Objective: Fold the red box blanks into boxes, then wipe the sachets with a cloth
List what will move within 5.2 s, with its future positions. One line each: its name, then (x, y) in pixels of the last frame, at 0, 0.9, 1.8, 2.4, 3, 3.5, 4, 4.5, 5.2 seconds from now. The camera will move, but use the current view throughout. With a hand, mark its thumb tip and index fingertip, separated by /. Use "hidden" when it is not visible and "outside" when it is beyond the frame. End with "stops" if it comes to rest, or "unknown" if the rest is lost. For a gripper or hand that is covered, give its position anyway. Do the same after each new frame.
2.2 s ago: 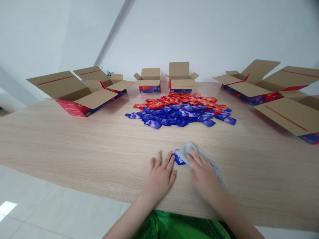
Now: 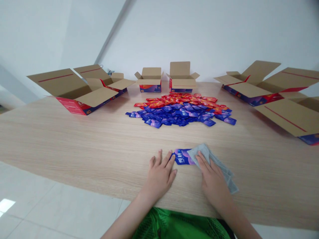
light grey cloth: (212, 165) (210, 159) (211, 157) (214, 152) (202, 160) (203, 162) (206, 161) (209, 161) (194, 159)
blue sachet: (184, 157) (184, 158) (186, 158) (188, 157) (180, 157) (179, 157) (181, 157) (182, 156) (177, 160)
right hand: (208, 175)/(194, 156) (208, 170)/(192, 154) (199, 155)/(193, 147) (213, 154)/(204, 140) (195, 166)/(184, 153) (196, 170)/(184, 155) (198, 167)/(186, 152) (199, 166)/(188, 152) (187, 165)/(176, 152)

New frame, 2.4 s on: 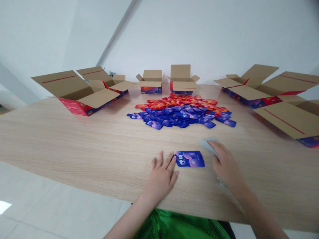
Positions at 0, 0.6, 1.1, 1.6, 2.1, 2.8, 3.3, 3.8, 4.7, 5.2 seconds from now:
light grey cloth: (215, 154) (203, 162) (204, 164) (207, 163) (210, 163) (195, 161) (194, 160) (199, 162) (215, 167) (217, 165)
blue sachet: (189, 159) (181, 159) (180, 159) (182, 158) (183, 158) (178, 162) (177, 161) (178, 160) (185, 157) (186, 157)
right hand: (213, 155)/(205, 142) (196, 167)/(185, 155) (197, 171)/(185, 157) (198, 169)/(187, 154) (200, 167)/(189, 153) (188, 166)/(177, 153) (187, 166)/(177, 153) (193, 168)/(182, 154) (209, 176)/(193, 159) (211, 173)/(194, 160)

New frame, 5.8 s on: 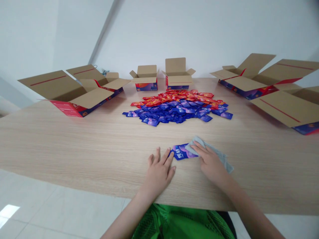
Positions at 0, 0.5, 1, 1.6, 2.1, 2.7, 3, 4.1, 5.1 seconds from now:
light grey cloth: (210, 152) (212, 156) (208, 155) (202, 153) (203, 156) (204, 154) (206, 156) (202, 153) (196, 153)
blue sachet: (183, 152) (185, 155) (181, 154) (179, 155) (177, 155) (179, 153) (180, 155) (177, 153) (173, 152)
right hand: (202, 158)/(189, 146) (205, 161)/(191, 150) (203, 164)/(187, 152) (198, 164)/(182, 153) (200, 166)/(183, 156) (203, 164)/(187, 154) (206, 165)/(189, 155) (202, 165)/(184, 155) (196, 162)/(179, 155)

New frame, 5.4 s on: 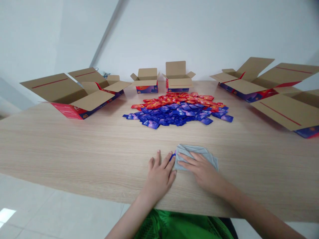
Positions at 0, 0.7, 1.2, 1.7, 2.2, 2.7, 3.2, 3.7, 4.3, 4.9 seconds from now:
light grey cloth: (196, 157) (198, 158) (208, 152) (202, 156) (208, 153) (208, 156) (209, 157) (216, 152) (201, 153) (195, 156)
blue sachet: (176, 155) (180, 156) (183, 156) (178, 157) (183, 157) (181, 157) (181, 157) (188, 156) (180, 156) (173, 157)
right hand: (197, 165)/(179, 158) (198, 168)/(180, 159) (204, 162)/(187, 152) (201, 164)/(185, 156) (205, 164)/(188, 154) (207, 166)/(191, 157) (208, 166)/(191, 156) (211, 162)/(195, 154) (198, 162)/(183, 153) (193, 163)/(177, 158)

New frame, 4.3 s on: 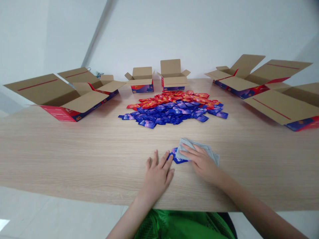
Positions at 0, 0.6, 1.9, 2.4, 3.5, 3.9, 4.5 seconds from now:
light grey cloth: (198, 151) (191, 155) (200, 157) (206, 152) (199, 144) (198, 149) (203, 148)
blue sachet: (177, 156) (170, 157) (176, 158) (179, 157) (181, 155) (179, 158) (182, 156)
right hand: (195, 160)/(180, 153) (189, 162)/(174, 158) (202, 163)/(185, 158) (205, 163)/(188, 157) (197, 160)/(180, 153) (193, 160)/(177, 155) (199, 161)/(183, 154)

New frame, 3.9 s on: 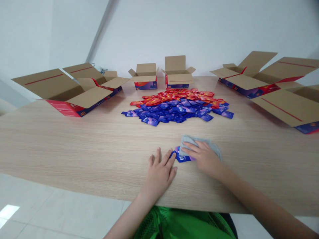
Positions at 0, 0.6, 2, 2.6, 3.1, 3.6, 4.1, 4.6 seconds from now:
light grey cloth: (201, 147) (207, 146) (207, 157) (187, 154) (187, 152) (186, 149) (188, 150) (195, 148)
blue sachet: (181, 155) (185, 153) (186, 153) (194, 147) (193, 143) (193, 141) (193, 140) (176, 152)
right hand: (196, 158)/(179, 152) (202, 159)/(186, 151) (199, 146)/(196, 137) (176, 154)/(175, 145) (175, 152)/(174, 143) (173, 152)/(171, 143) (177, 151)/(175, 142) (182, 149)/(180, 140)

